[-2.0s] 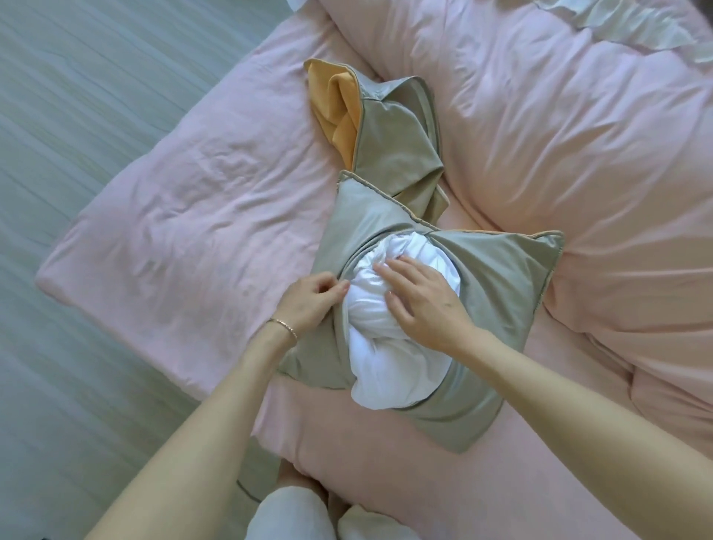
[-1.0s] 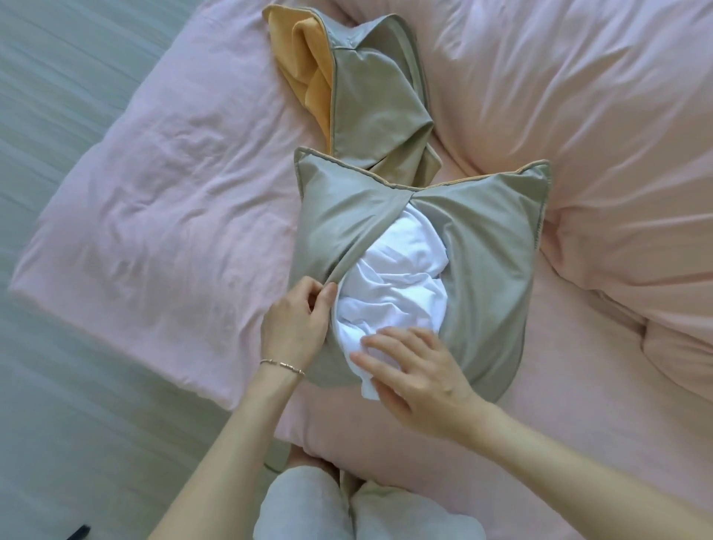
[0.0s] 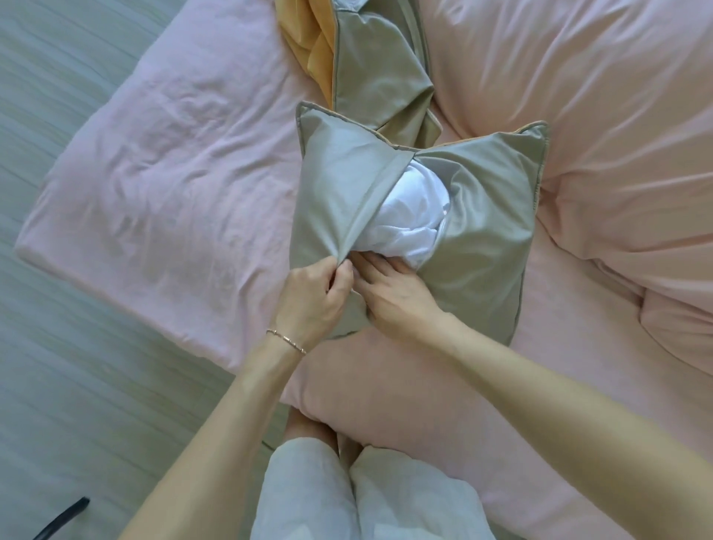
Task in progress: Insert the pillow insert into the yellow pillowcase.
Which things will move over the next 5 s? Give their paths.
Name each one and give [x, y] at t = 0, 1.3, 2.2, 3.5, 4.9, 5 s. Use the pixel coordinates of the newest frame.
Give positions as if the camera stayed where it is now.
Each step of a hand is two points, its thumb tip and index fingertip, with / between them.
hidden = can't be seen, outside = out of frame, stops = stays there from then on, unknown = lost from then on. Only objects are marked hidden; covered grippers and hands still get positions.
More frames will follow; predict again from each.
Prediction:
grey-green and yellow pillowcase: [414, 228] [474, 284] [458, 302] [460, 311] [440, 296] [443, 298]
white pillow insert: [401, 223] [467, 287] [528, 320] [500, 295] [483, 283] [485, 287]
left hand: [350, 258]/[329, 291] [399, 255]/[375, 269] [466, 250]/[457, 248] [441, 196]/[423, 203] [409, 191]/[403, 196] [415, 199]/[408, 201]
right hand: [365, 291]/[347, 265] [503, 210]/[490, 210] [501, 287]/[484, 285] [433, 243]/[455, 213] [437, 255]/[432, 271] [446, 260]/[437, 277]

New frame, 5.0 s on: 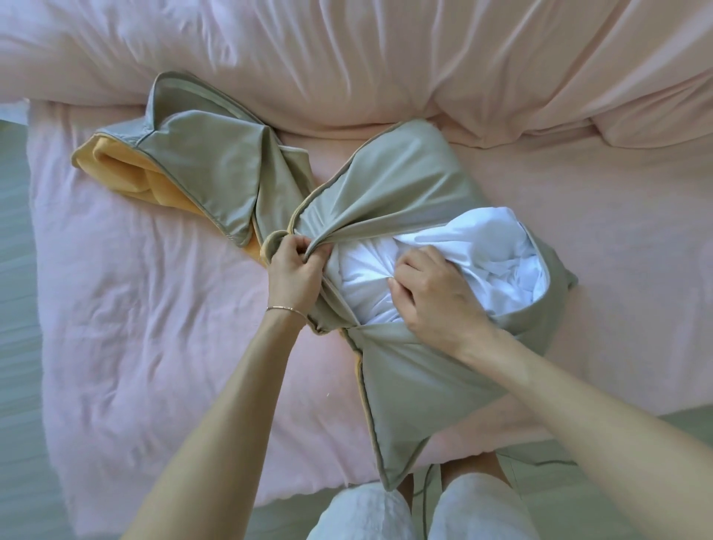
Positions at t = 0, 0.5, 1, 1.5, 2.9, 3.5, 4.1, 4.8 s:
grey-green and yellow pillowcase: [421, 301] [427, 297] [427, 292] [415, 290] [411, 301] [373, 307] [381, 288] [398, 261]
white pillow insert: [443, 267] [460, 256] [450, 244] [444, 251] [441, 251] [367, 245] [352, 222] [368, 194]
left hand: [325, 241]/[319, 252] [344, 234]/[341, 240] [347, 222]/[333, 227] [319, 228]/[306, 229] [321, 231]/[307, 240] [282, 242]/[268, 248] [265, 271]/[264, 278] [286, 252]/[287, 263]
right hand: [391, 276]/[399, 291] [351, 278]/[374, 267] [379, 274]/[398, 285] [319, 259]/[328, 243] [311, 290]/[339, 262] [335, 267]/[356, 278] [295, 187]/[301, 199] [286, 160]/[292, 169]

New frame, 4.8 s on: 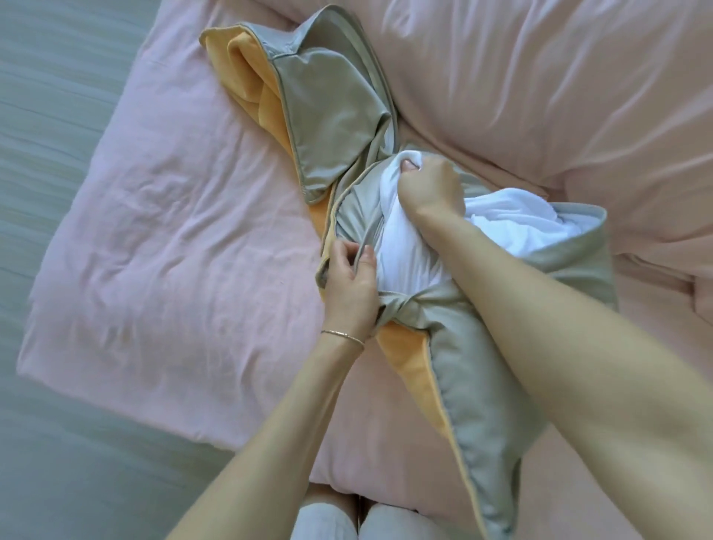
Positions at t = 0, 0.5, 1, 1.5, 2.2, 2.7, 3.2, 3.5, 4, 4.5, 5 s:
grey-green and yellow pillowcase: [468, 317] [438, 327] [393, 308] [343, 286] [338, 287] [325, 291] [322, 307] [367, 334] [403, 380] [419, 382] [437, 386]
white pillow insert: [462, 232] [459, 276] [389, 256] [368, 246] [351, 224] [356, 246] [343, 296] [403, 324] [441, 386] [464, 395] [467, 417]
left hand: [364, 244]/[363, 257] [334, 256]/[336, 263] [232, 267]/[237, 272] [193, 253]/[200, 253] [195, 225]/[204, 238] [194, 236]/[195, 243] [235, 250]/[236, 256] [311, 277]/[315, 287] [353, 381]/[320, 374] [387, 375]/[349, 360] [468, 367]/[459, 339]
right hand: [409, 156]/[406, 167] [357, 274]/[369, 222] [250, 302]/[255, 306] [200, 267]/[206, 250] [216, 280]/[203, 254] [201, 272]/[207, 264] [349, 251]/[378, 208] [419, 256]/[447, 220] [442, 312]/[453, 273] [481, 341]/[468, 344] [519, 382]/[494, 359]

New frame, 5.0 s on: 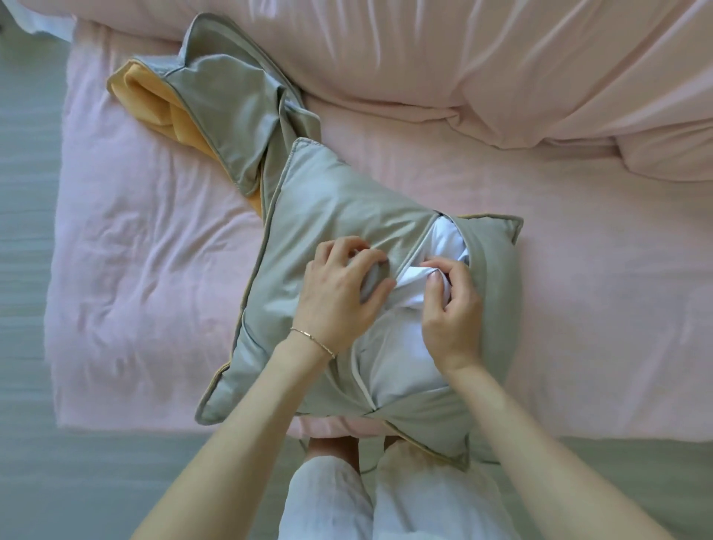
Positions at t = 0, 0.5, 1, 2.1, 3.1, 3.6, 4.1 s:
grey-green and yellow pillowcase: [373, 301] [373, 304] [351, 318] [302, 306] [308, 307] [295, 311] [295, 311]
white pillow insert: [407, 317] [402, 316] [353, 304] [297, 303] [256, 278] [301, 261] [316, 258]
left hand: [391, 275]/[382, 256] [343, 246]/[348, 245] [284, 270]/[267, 283] [172, 285]/[183, 293] [207, 275]/[213, 287] [234, 282]/[231, 278] [242, 250]/[243, 248]
right hand: [436, 271]/[419, 263] [392, 270]/[385, 256] [292, 280]/[308, 278] [234, 334]/[222, 297] [243, 307]/[257, 305] [239, 280]/[248, 280] [279, 166]/[285, 179]

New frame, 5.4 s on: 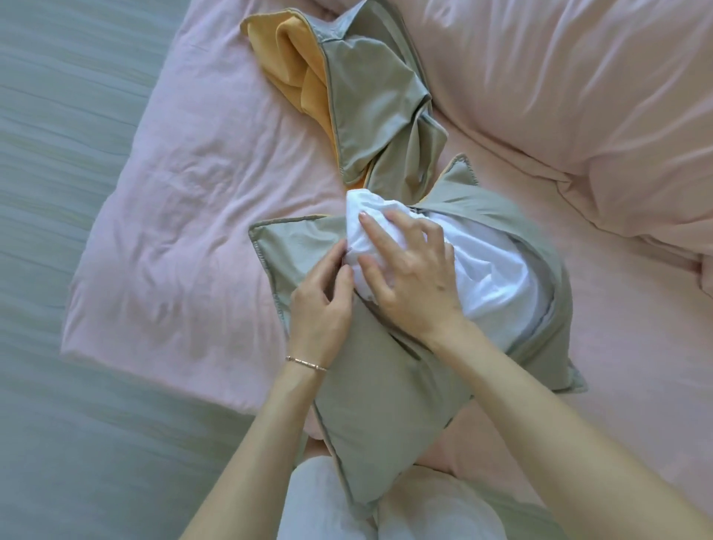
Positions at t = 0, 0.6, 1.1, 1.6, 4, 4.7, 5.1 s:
grey-green and yellow pillowcase: [418, 328] [421, 321] [413, 300] [348, 283] [331, 304] [366, 302] [362, 339]
white pillow insert: [457, 273] [450, 305] [375, 296] [291, 273] [328, 306] [376, 277] [372, 302]
left hand: [353, 266]/[348, 239] [374, 260]/[362, 264] [267, 253]/[268, 262] [199, 289]/[191, 297] [232, 261]/[234, 239] [302, 261]/[310, 265] [354, 330]/[342, 347]
right hand: [363, 250]/[366, 215] [395, 294]/[386, 284] [293, 305]/[292, 309] [219, 322]/[213, 330] [237, 274]/[247, 279] [373, 254]/[387, 209] [351, 264]/[336, 252]

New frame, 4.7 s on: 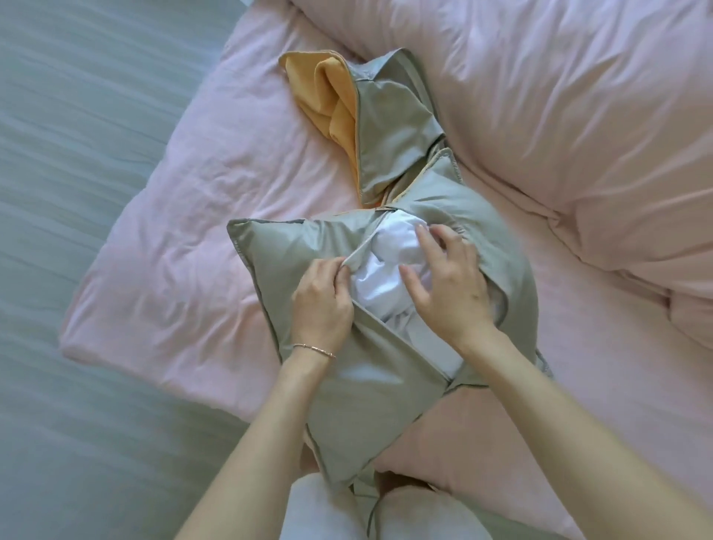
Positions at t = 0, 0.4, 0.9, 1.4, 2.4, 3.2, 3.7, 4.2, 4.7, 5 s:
grey-green and yellow pillowcase: [396, 306] [392, 340] [392, 325] [445, 370] [501, 393] [488, 386] [462, 372] [455, 373] stops
white pillow insert: [407, 284] [400, 307] [372, 343] [433, 325] [459, 390] [458, 413] [416, 399] [417, 377] [416, 402] [420, 375]
left hand: [342, 264]/[345, 269] [387, 329]/[373, 346] [376, 283]/[373, 224] [396, 290]/[367, 281] [483, 300]/[477, 297] [392, 293]/[401, 308] [377, 298]/[368, 300] [373, 285]/[373, 295] [383, 293]/[377, 301] [378, 281]/[370, 291]
right hand: [407, 262]/[419, 225] [386, 270]/[367, 260] [411, 336]/[397, 313] [470, 266]/[476, 260] [469, 392]/[456, 358] [432, 330]/[427, 322] [397, 333]/[403, 353] [436, 321]/[428, 331] [387, 315]/[403, 316] [419, 343]/[427, 353]

